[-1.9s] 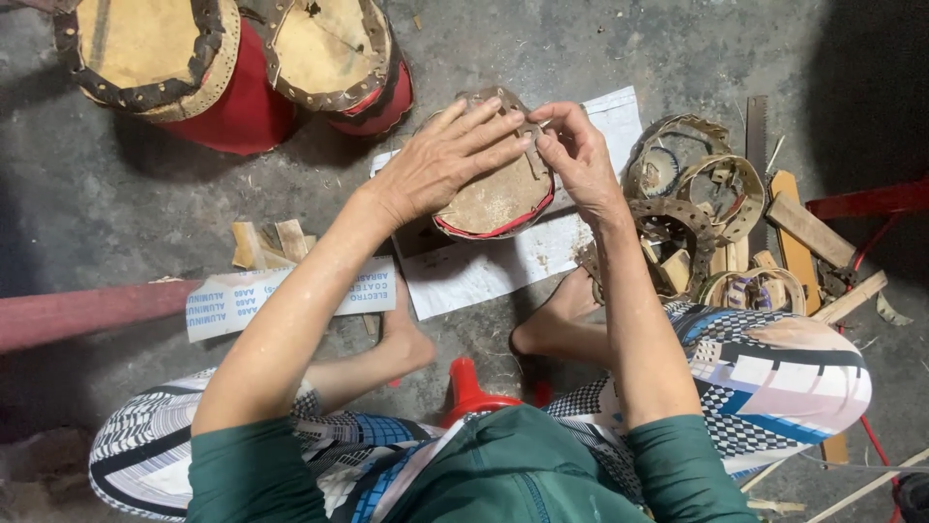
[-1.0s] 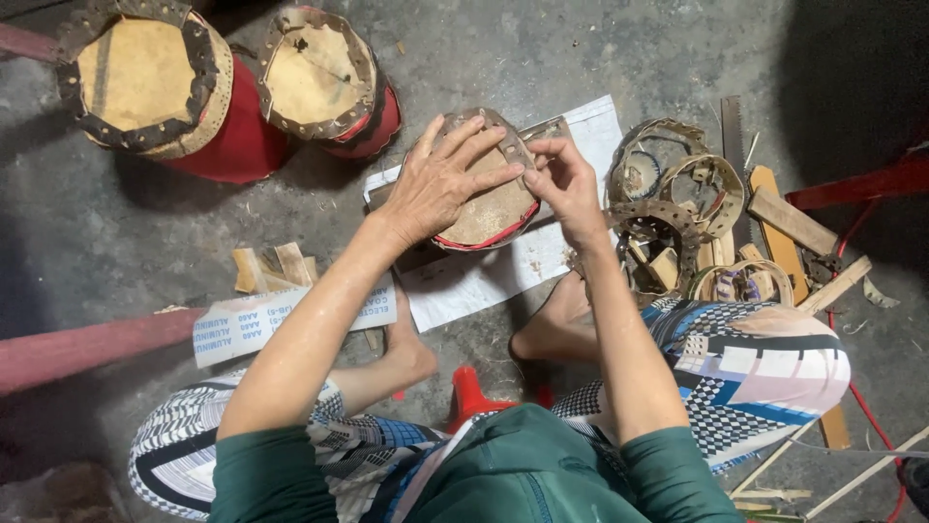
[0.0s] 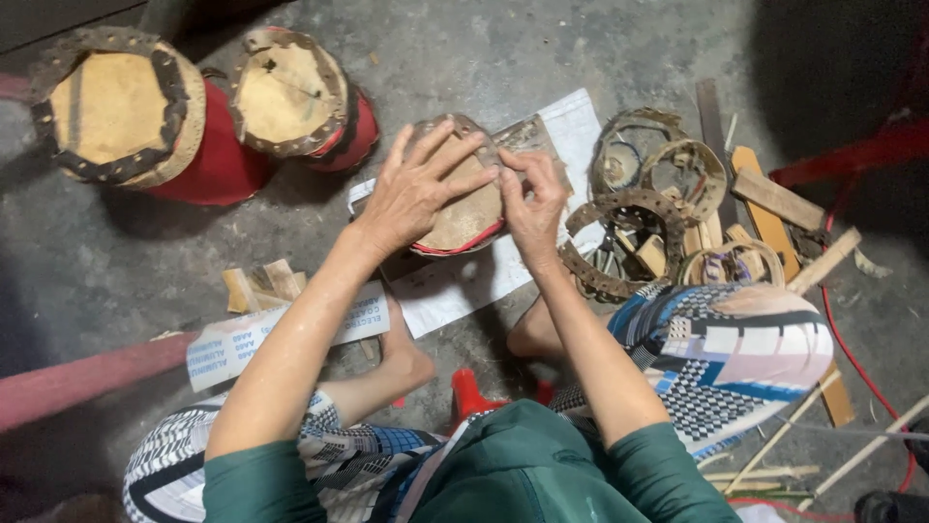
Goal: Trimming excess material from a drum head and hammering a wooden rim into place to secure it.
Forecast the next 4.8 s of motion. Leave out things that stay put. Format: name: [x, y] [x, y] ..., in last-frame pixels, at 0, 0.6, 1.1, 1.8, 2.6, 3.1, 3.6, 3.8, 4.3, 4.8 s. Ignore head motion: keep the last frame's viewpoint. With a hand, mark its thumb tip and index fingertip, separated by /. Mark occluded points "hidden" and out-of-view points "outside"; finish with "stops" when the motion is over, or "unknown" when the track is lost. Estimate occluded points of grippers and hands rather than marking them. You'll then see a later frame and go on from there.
left hand: [454, 184]/[493, 178] [454, 181]/[495, 175] [456, 180]/[496, 174] [462, 184]/[498, 174] [458, 183]/[497, 171] [459, 183]/[500, 172] [463, 182]/[500, 171] [462, 182]/[500, 171] [460, 184]/[499, 174] [482, 187]/[506, 162]
right hand: [506, 166]/[502, 147] [534, 229]/[531, 224] [627, 166]/[625, 170] [623, 163]/[623, 166] [639, 107]/[643, 104] [505, 139]/[510, 129] [501, 137]/[505, 130] [501, 138]/[505, 130] [503, 148]/[500, 145] [503, 147]/[504, 148]

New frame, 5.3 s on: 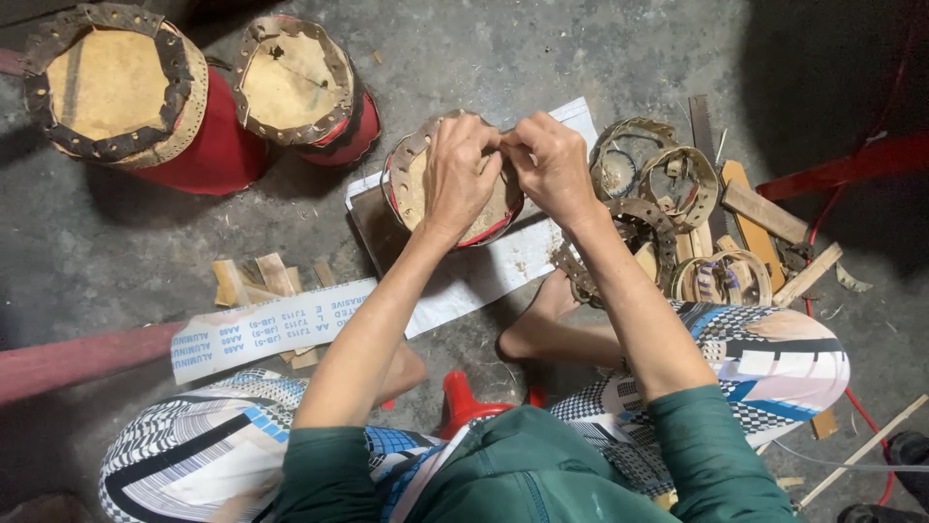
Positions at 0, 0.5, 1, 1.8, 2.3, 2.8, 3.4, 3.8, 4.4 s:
claw hammer with black handle: hidden hidden hidden hidden hidden hidden [648, 345] [648, 345] [651, 321]
dark brown perforated ring: [621, 250] [621, 250] [621, 250] [619, 250] [631, 236] [713, 190] [643, 224] [597, 256] [597, 256]
tan perforated ring: [679, 187] [679, 187] [679, 187] [679, 187] [691, 188] [694, 182] [699, 173] [683, 195] [683, 195]
right hand: [508, 142]/[508, 147] [512, 141]/[511, 153] [508, 142]/[506, 140] [633, 234]/[669, 215] [665, 214]/[666, 215] [732, 166]/[739, 153] [675, 191]/[692, 204] [715, 267]/[715, 273] [637, 332]/[655, 333]

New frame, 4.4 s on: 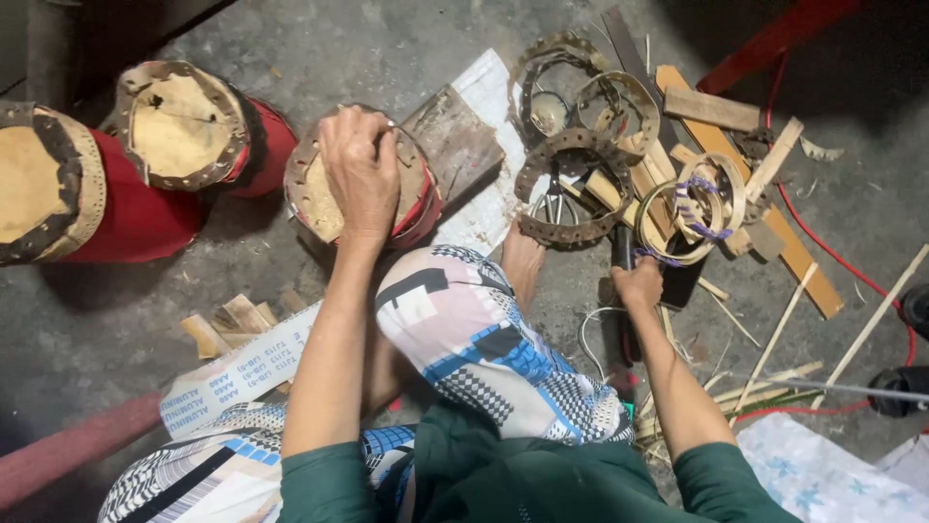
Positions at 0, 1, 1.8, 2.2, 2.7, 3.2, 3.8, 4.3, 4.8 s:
claw hammer with black handle: [624, 254] [668, 258] [481, 193] [451, 173] [455, 174] [452, 171] [460, 176] [438, 181] [445, 169]
right hand: [617, 268]/[635, 263] [647, 268]/[651, 285] [497, 208]/[492, 181] [458, 192]/[458, 172] [465, 190]/[465, 171] [461, 189]/[459, 167] [469, 196]/[470, 177] [451, 195]/[452, 179] [458, 192]/[459, 168]

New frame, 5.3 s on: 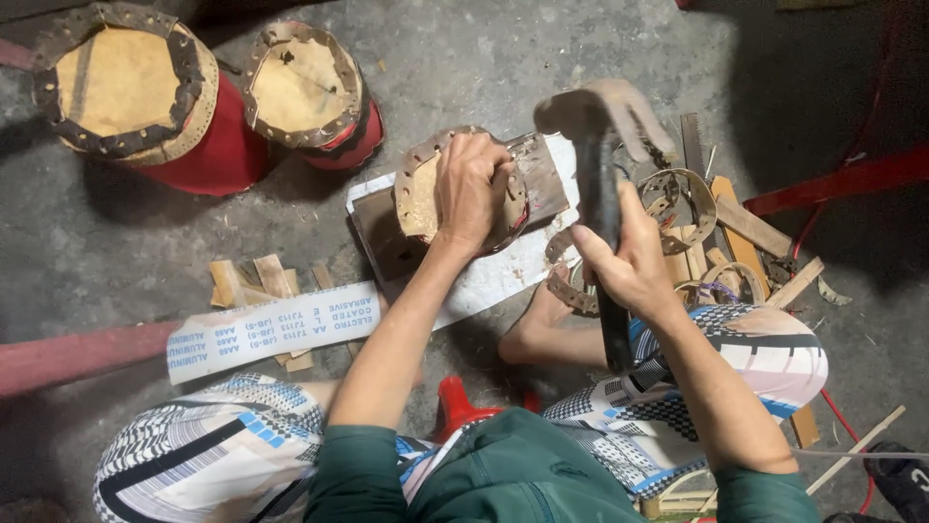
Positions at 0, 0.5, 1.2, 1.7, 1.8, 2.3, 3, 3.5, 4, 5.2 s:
claw hammer with black handle: [601, 211] [606, 211] [607, 215] [579, 208] [571, 218] [601, 215] [573, 213] [600, 205] [641, 201] [625, 234]
right hand: [571, 228]/[577, 205] [572, 229]/[586, 212] [581, 232]/[588, 215] [559, 237]/[566, 223] [555, 235]/[561, 224] [579, 227]/[581, 216] [561, 241]/[565, 229] [576, 237]/[583, 220] [600, 232]/[612, 215] [609, 225]/[634, 221]

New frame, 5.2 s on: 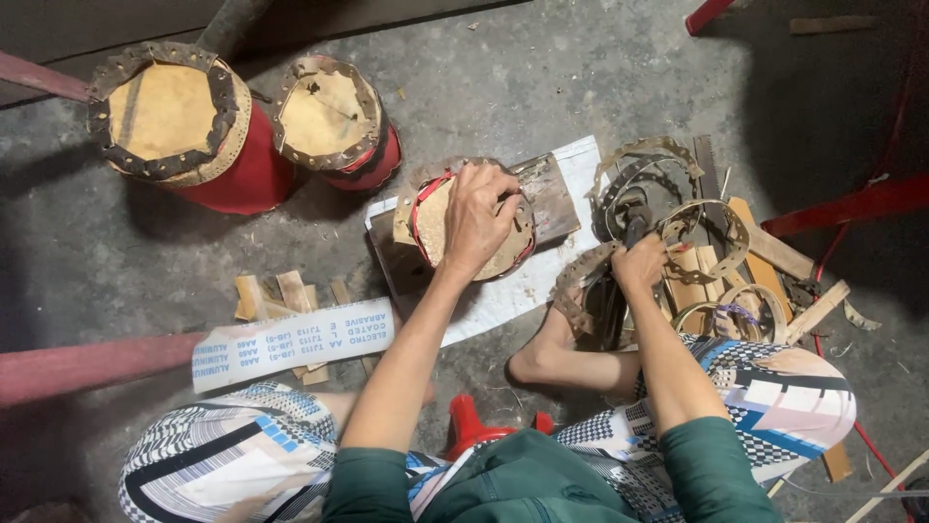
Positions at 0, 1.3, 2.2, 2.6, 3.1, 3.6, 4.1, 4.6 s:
claw hammer with black handle: [633, 254] [695, 265] [673, 267] stops
tan perforated ring: [703, 240] [751, 245] [758, 257] stops
small round nail dish: [623, 204] [623, 204] [623, 204] [626, 201] [639, 156] [554, 131] stops
right hand: [622, 245]/[647, 241] [666, 274]/[692, 274] [643, 217]/[651, 218] [645, 223]/[644, 224] [661, 181]/[650, 184] [576, 148]/[577, 150] [580, 112]/[577, 113] [515, 183]/[517, 178]

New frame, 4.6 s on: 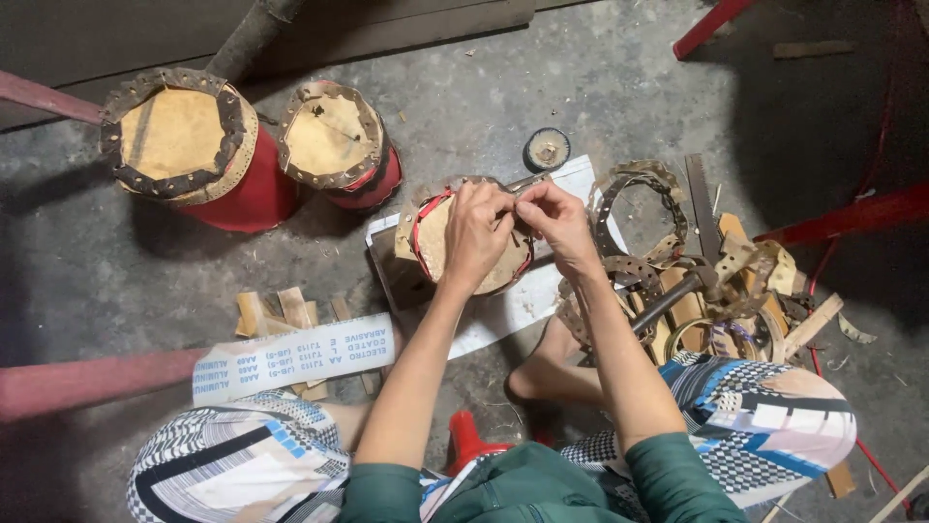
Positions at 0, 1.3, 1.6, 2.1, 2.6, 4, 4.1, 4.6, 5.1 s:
claw hammer with black handle: [669, 299] [655, 308] [659, 305] [642, 239] [592, 244] [581, 248] [600, 241] [620, 235] [642, 232]
right hand: [514, 203]/[516, 198] [667, 278]/[701, 299] [689, 283]/[693, 291] [630, 200]/[641, 200] [555, 221]/[553, 207] [550, 227]/[553, 211] [556, 217]/[565, 223] [578, 209]/[583, 213] [604, 194]/[601, 192]

